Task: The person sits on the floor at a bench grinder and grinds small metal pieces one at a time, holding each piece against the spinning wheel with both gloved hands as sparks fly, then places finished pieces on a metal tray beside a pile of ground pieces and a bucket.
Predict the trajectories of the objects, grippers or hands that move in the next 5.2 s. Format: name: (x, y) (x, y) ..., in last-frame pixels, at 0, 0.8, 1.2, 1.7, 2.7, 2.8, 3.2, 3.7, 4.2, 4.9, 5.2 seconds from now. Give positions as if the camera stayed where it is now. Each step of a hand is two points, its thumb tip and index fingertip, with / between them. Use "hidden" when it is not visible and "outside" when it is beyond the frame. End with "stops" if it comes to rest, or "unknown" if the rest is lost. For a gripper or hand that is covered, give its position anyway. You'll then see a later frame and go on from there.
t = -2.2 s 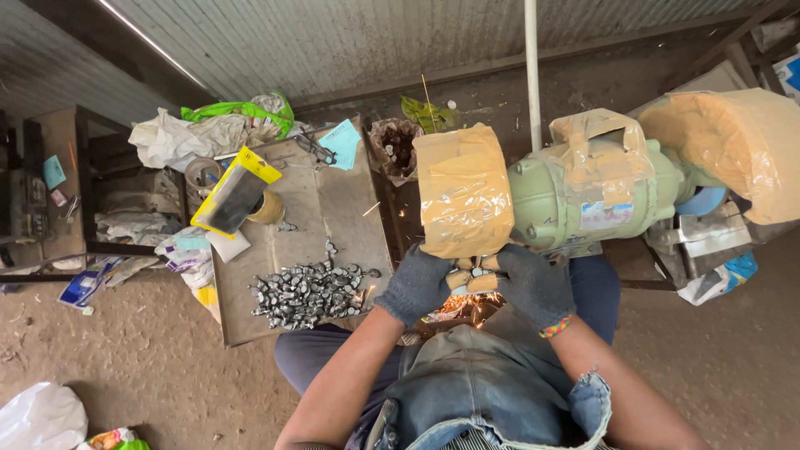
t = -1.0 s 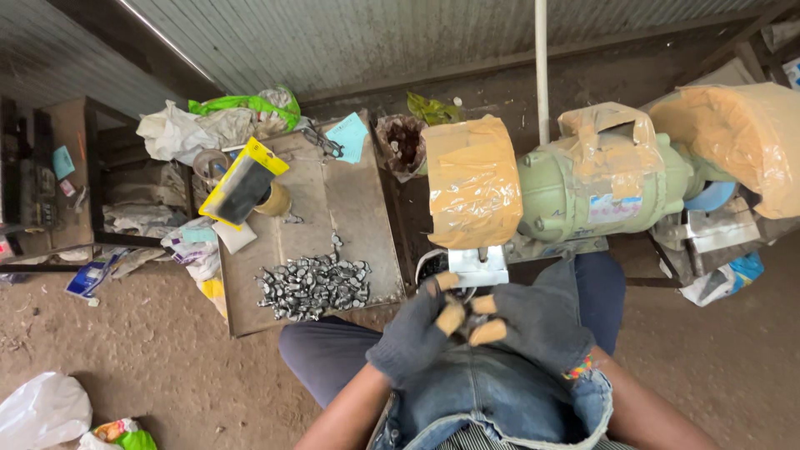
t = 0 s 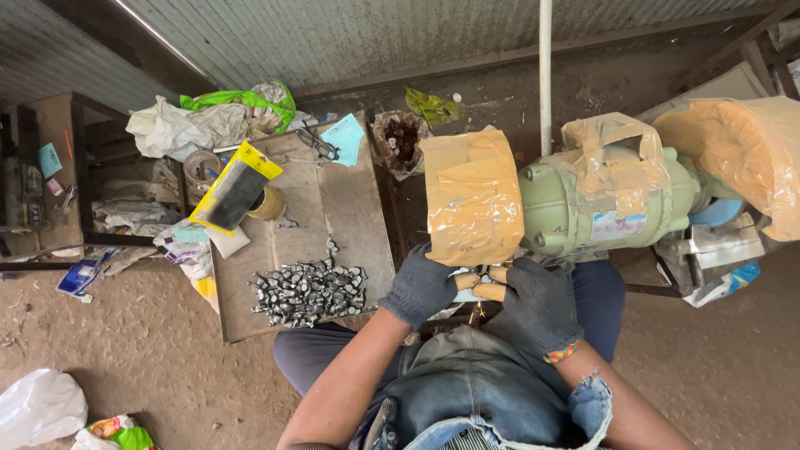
small metal piece: hidden hidden hidden (485, 299) (475, 329) hidden hidden hidden hidden hidden hidden
small metal piece: hidden hidden hidden hidden hidden hidden hidden (476, 306) (487, 278) hidden hidden
left hand: (473, 279)/(474, 257) (438, 320)/(444, 298) (371, 274)/(378, 257) (471, 304)/(456, 283) (456, 335)/(465, 317) (427, 315)/(430, 292) (374, 284)/(375, 263) (466, 312)/(455, 279) (473, 286)/(472, 268) (402, 302)/(401, 277) (369, 293)/(377, 278)
right hand: (490, 302)/(482, 291) (476, 341)/(480, 319) (471, 342)/(475, 323) (481, 318)/(489, 292) (486, 336)/(484, 318) (484, 335)/(480, 324) (471, 342)/(472, 320) (480, 324)/(484, 298) (500, 287)/(493, 270) (477, 338)/(480, 322) (474, 338)/(480, 319)

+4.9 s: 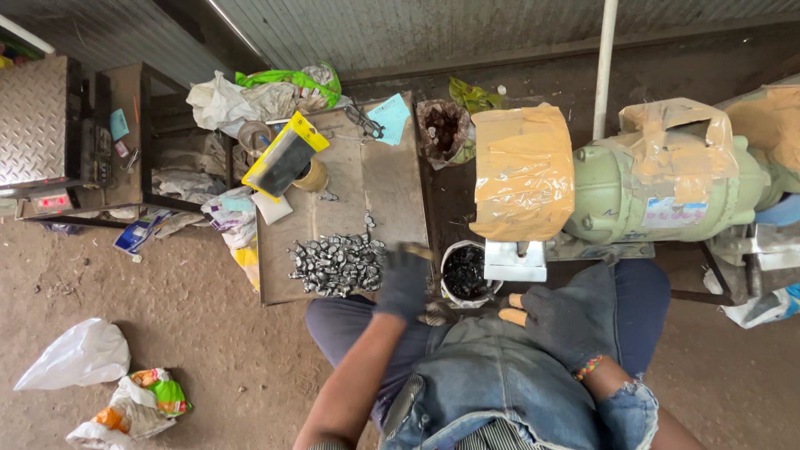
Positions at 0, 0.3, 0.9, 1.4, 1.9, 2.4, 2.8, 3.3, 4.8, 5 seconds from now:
small metal piece: hidden hidden (451, 281) (526, 258) (521, 261) hidden hidden hidden hidden hidden
small metal piece: hidden hidden hidden hidden hidden hidden (509, 303) (525, 257) hidden hidden
small metal piece: hidden hidden hidden hidden hidden hidden hidden hidden (515, 278) (528, 264)
left hand: (432, 276)/(434, 251) (400, 264)/(409, 251) (448, 281)/(451, 263) (515, 260)/(515, 237) (506, 274)/(509, 257) (422, 282)/(423, 265) (500, 302)/(505, 266) (507, 257)/(509, 242) (506, 277)/(495, 257) (508, 266)/(498, 241)
right hand: (506, 318)/(510, 303) (503, 317)/(511, 300) (495, 323)/(501, 285) (528, 270)/(536, 254) (532, 276)/(523, 265) (507, 313)/(509, 299) (505, 325)/(506, 289) (536, 264)/(533, 250) (519, 294)/(524, 275) (528, 279)/(534, 266)

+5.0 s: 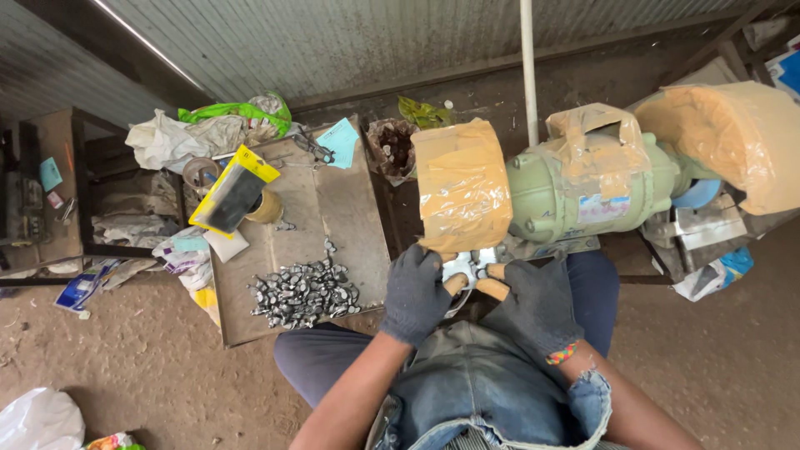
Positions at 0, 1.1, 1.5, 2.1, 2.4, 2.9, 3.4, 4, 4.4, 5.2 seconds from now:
small metal piece: (480, 273) (464, 313) hidden hidden hidden hidden hidden hidden hidden hidden
small metal piece: hidden hidden hidden hidden hidden hidden hidden (462, 290) (479, 265) hidden
left hand: (462, 277)/(449, 254) (446, 313)/(455, 296) (385, 288)/(386, 271) (467, 275)/(458, 251) (468, 269)/(465, 245) (455, 270)/(457, 252) (382, 293)/(379, 269) (457, 296)/(452, 275) (468, 268)/(464, 247) (414, 317)/(426, 291)
right hand: (481, 287)/(486, 274) (472, 326)/(478, 309) (463, 324)/(470, 304) (483, 281)/(494, 261) (482, 283)/(475, 269) (481, 268)/(480, 253) (472, 327)/(472, 309) (467, 313)/(472, 289) (487, 285)/(477, 274) (482, 323)/(485, 312)

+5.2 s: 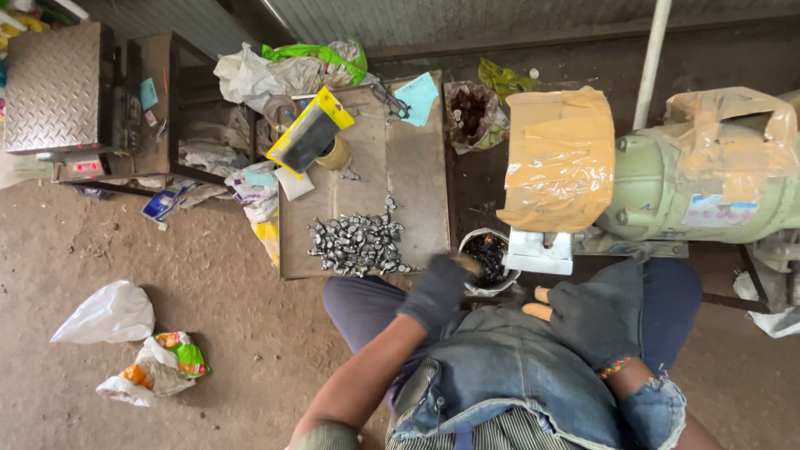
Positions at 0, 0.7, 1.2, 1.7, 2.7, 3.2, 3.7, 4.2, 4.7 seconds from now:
small metal piece: hidden (504, 290) (554, 262) (552, 250) hidden hidden hidden hidden hidden
small metal piece: hidden hidden hidden hidden hidden (518, 286) (555, 251) (547, 248) hidden
left hand: (468, 289)/(485, 265) (503, 303)/(503, 265) (541, 260)/(533, 238) (528, 247)/(538, 233) (465, 281)/(469, 265) (489, 301)/(502, 276) (541, 252)/(540, 233) (533, 260)/(536, 242) (411, 258)/(412, 248)
right hand: (539, 310)/(545, 299) (521, 327)/(520, 285) (551, 273)/(561, 257) (557, 260)/(557, 244) (537, 314)/(543, 302) (522, 311)/(521, 285) (552, 265)/(564, 251) (553, 262)/(558, 244) (524, 303)/(533, 290)

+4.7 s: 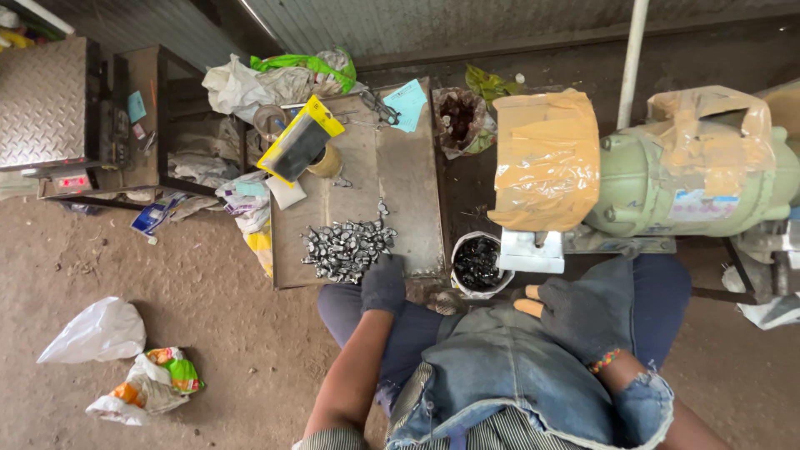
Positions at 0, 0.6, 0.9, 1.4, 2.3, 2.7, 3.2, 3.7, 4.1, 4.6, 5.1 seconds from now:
small metal piece: hidden (530, 285) (545, 249) (535, 246) hidden hidden hidden hidden hidden hidden hidden
small metal piece: hidden hidden hidden hidden hidden hidden hidden hidden (430, 253) (542, 249) (535, 245)
left hand: (403, 264)/(403, 254) (517, 281)/(517, 266) (534, 248)/(538, 224) (525, 248)/(526, 229) (478, 291)/(494, 267) (524, 258)/(515, 238) (517, 252)/(522, 234) (413, 235)/(411, 213) (438, 253)/(433, 237) (528, 248)/(524, 227) (520, 246)/(524, 234)
right hand: (517, 306)/(525, 293) (527, 301)/(537, 280) (542, 261)/(554, 246) (553, 252)/(549, 237) (513, 309)/(518, 274) (541, 268)/(554, 252) (548, 254)/(547, 239) (528, 302)/(528, 291) (512, 310)/(521, 285) (542, 264)/(553, 248) (551, 254)/(553, 240)

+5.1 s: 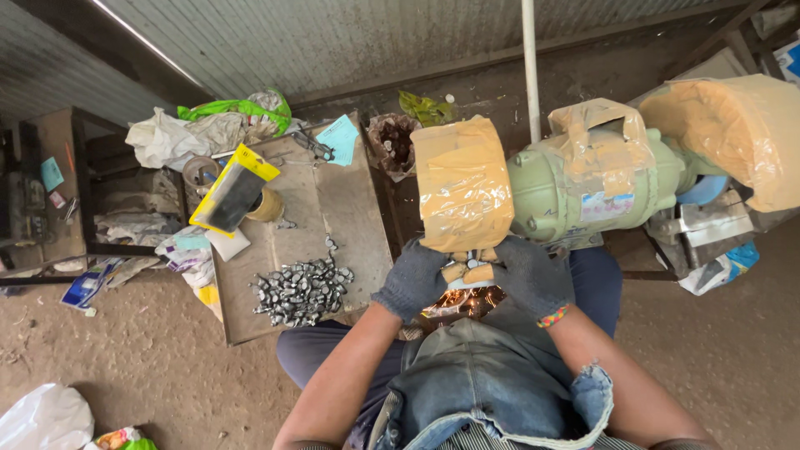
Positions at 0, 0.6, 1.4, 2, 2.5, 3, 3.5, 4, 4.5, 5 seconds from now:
small metal piece: hidden hidden hidden hidden hidden (465, 301) (478, 264) (478, 305) hidden hidden
left hand: (459, 266)/(461, 254) (351, 268)/(350, 242) (464, 272)/(454, 252) (457, 269)/(462, 249) (363, 281)/(363, 267) (457, 303)/(456, 285) (466, 268)/(466, 254) (463, 316)/(471, 301) (352, 284)/(355, 265) (459, 288)/(463, 263)
right hand: (489, 270)/(489, 255) (476, 323)/(473, 307) (481, 283)/(488, 264) (484, 276)/(479, 260) (472, 326)/(476, 309) (466, 323)/(471, 298) (487, 274)/(486, 256) (484, 313)/(489, 297) (469, 328)/(475, 309) (479, 291)/(485, 273)

